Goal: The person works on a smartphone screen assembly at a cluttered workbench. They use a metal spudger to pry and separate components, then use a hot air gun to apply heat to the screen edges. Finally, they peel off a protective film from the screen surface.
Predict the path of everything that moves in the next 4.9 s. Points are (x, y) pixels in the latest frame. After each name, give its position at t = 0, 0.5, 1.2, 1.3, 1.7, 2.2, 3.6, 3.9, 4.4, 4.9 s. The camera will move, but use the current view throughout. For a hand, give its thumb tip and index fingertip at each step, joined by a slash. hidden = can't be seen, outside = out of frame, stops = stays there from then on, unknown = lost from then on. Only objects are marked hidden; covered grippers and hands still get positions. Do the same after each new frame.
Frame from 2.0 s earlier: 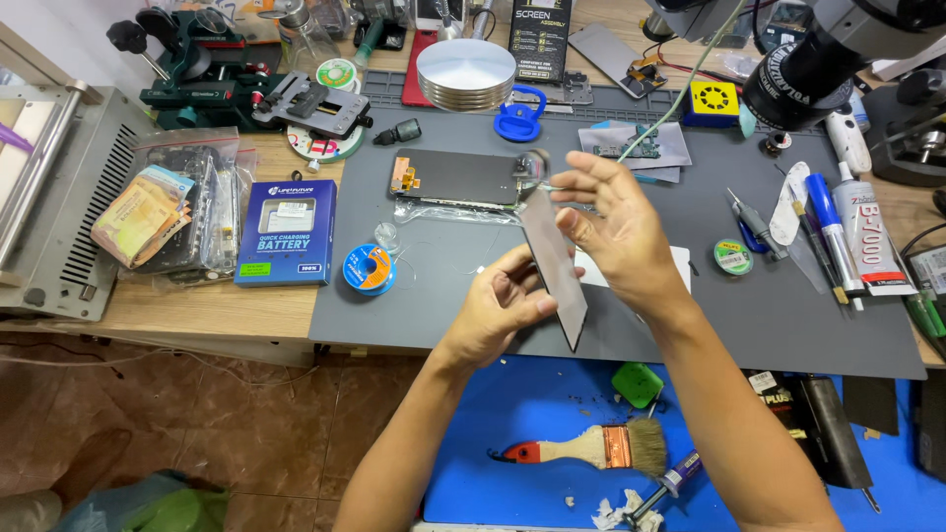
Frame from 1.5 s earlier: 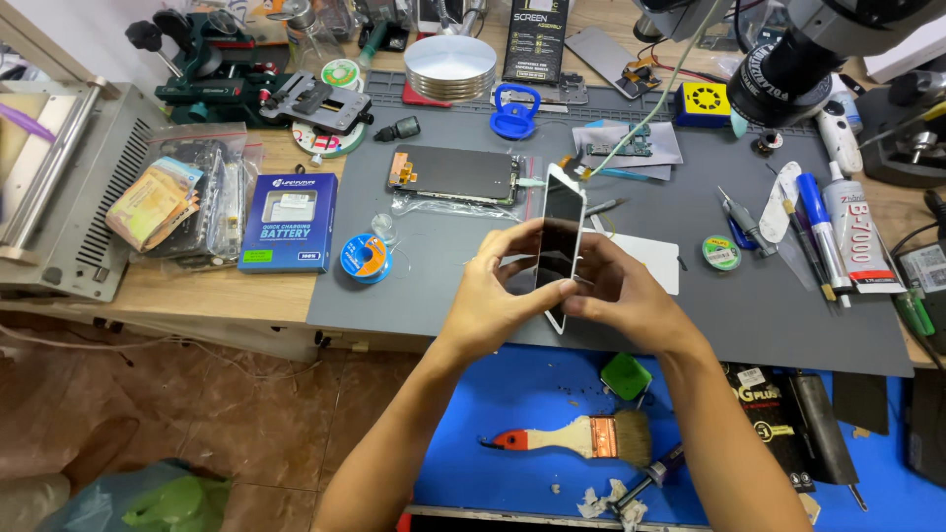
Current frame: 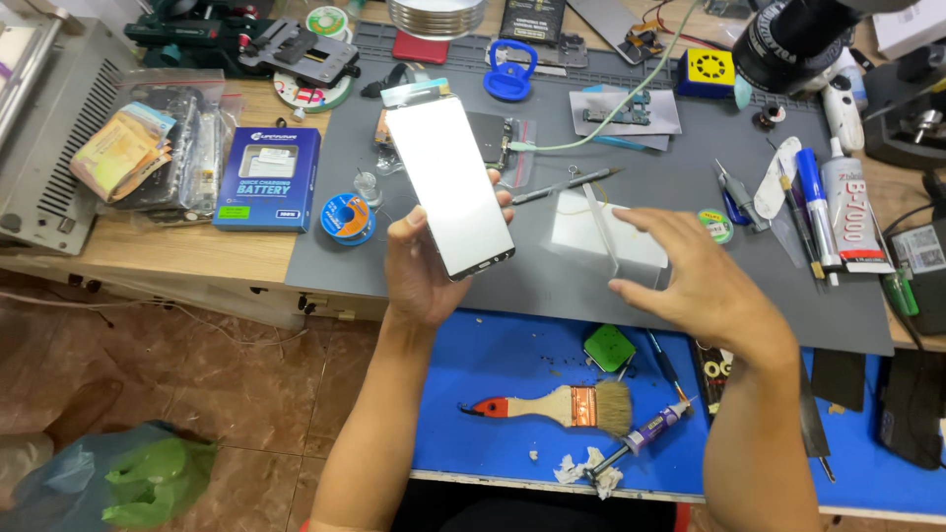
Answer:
smartphone screen assembly: (449, 183) (451, 188) (451, 187) (449, 186) (444, 184) (445, 186) (467, 186) (480, 196) (484, 220) (454, 190)
clear plastic sheet: (594, 273) (543, 289) (543, 289) (543, 289) (540, 293) (535, 300) (516, 341) stops
opaque white backing sheet: (609, 231) (609, 231) (615, 224) (622, 217) (535, 274) (527, 358) (547, 410) stops
frosted diffuser film: (449, 183) (454, 186) (453, 186) (451, 185) (445, 184) (443, 185) (463, 185) (479, 190) (592, 120) (571, 361)
shiny transparent prism film: hidden hidden hidden hidden hidden hidden hidden hidden (484, 222) (454, 190)
thin white strip: (600, 225) (613, 214) (683, 178) stops
yellow rubber band: (573, 204) (573, 204) (573, 204) (595, 207) (581, 184) stops
left hand: (425, 208)/(479, 163) (433, 216)/(470, 167) (432, 217)/(466, 170) (433, 216)/(468, 171) (428, 216)/(461, 168) (420, 208)/(466, 167) (480, 217)/(468, 174) (482, 225)/(485, 181) (462, 248)/(510, 217) (423, 211)/(483, 174)
right hand: (610, 295)/(609, 221) (625, 232)/(631, 219) (621, 256)/(635, 225) (633, 248)/(642, 229) (547, 317)/(561, 245) (583, 356)/(564, 339) (507, 256)/(494, 249) (546, 226)/(540, 219) (696, 118)/(689, 112) (636, 310)/(623, 307)

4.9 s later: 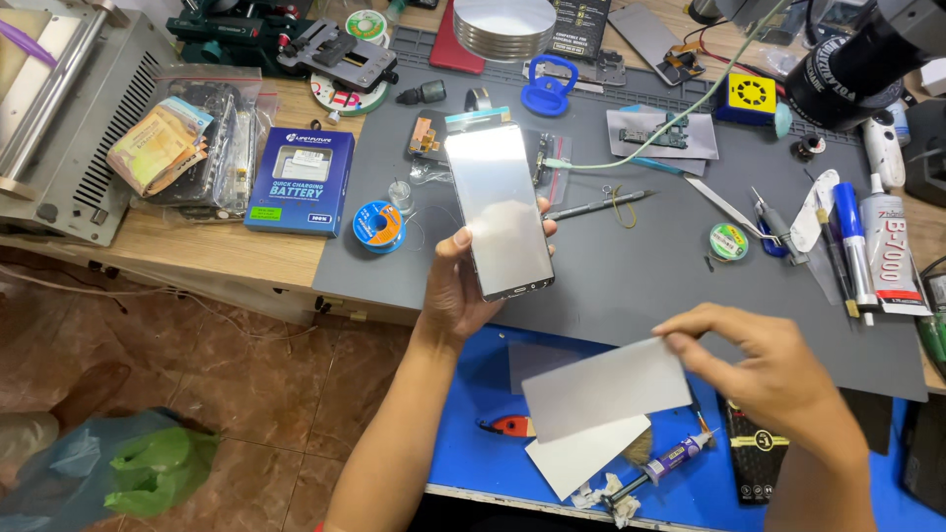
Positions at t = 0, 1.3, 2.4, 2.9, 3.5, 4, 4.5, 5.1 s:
frosted diffuser film: (606, 389) (595, 451) stops
shiny transparent prism film: (500, 208) (511, 206) (509, 199) (523, 203) (639, 267) (594, 433) stops
left hand: (470, 230)/(528, 193) (497, 219)/(520, 192) (529, 236)/(525, 198) (537, 230)/(523, 224) (519, 228)/(521, 197) (529, 233)/(533, 203) (524, 224)/(528, 200) (519, 220)/(527, 197)
right hand: (676, 341)/(661, 336) (566, 268)/(560, 266) (578, 247)/(567, 241) (573, 235)/(575, 242) (689, 255)/(678, 252) (616, 444)/(613, 433) (578, 262)/(568, 254) (570, 258)/(559, 254)

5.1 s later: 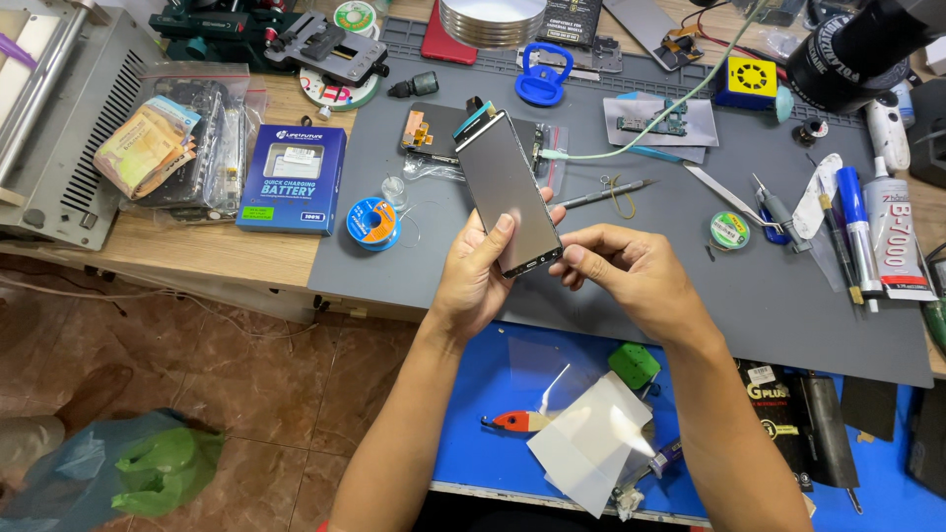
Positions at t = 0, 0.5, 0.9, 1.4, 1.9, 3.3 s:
smartphone screen assembly: (507, 194) (518, 206) (525, 210) (528, 233) stops
left hand: (514, 215)/(522, 191) (499, 215)/(504, 212) (513, 219)/(513, 209) (520, 224)/(526, 198) (523, 222)/(526, 213) (531, 224)/(535, 200)
right hand: (567, 252)/(556, 248) (599, 240)/(588, 237) (601, 241)/(591, 239) (647, 186)/(640, 176) (772, 192)/(761, 186) (781, 215)/(778, 204)

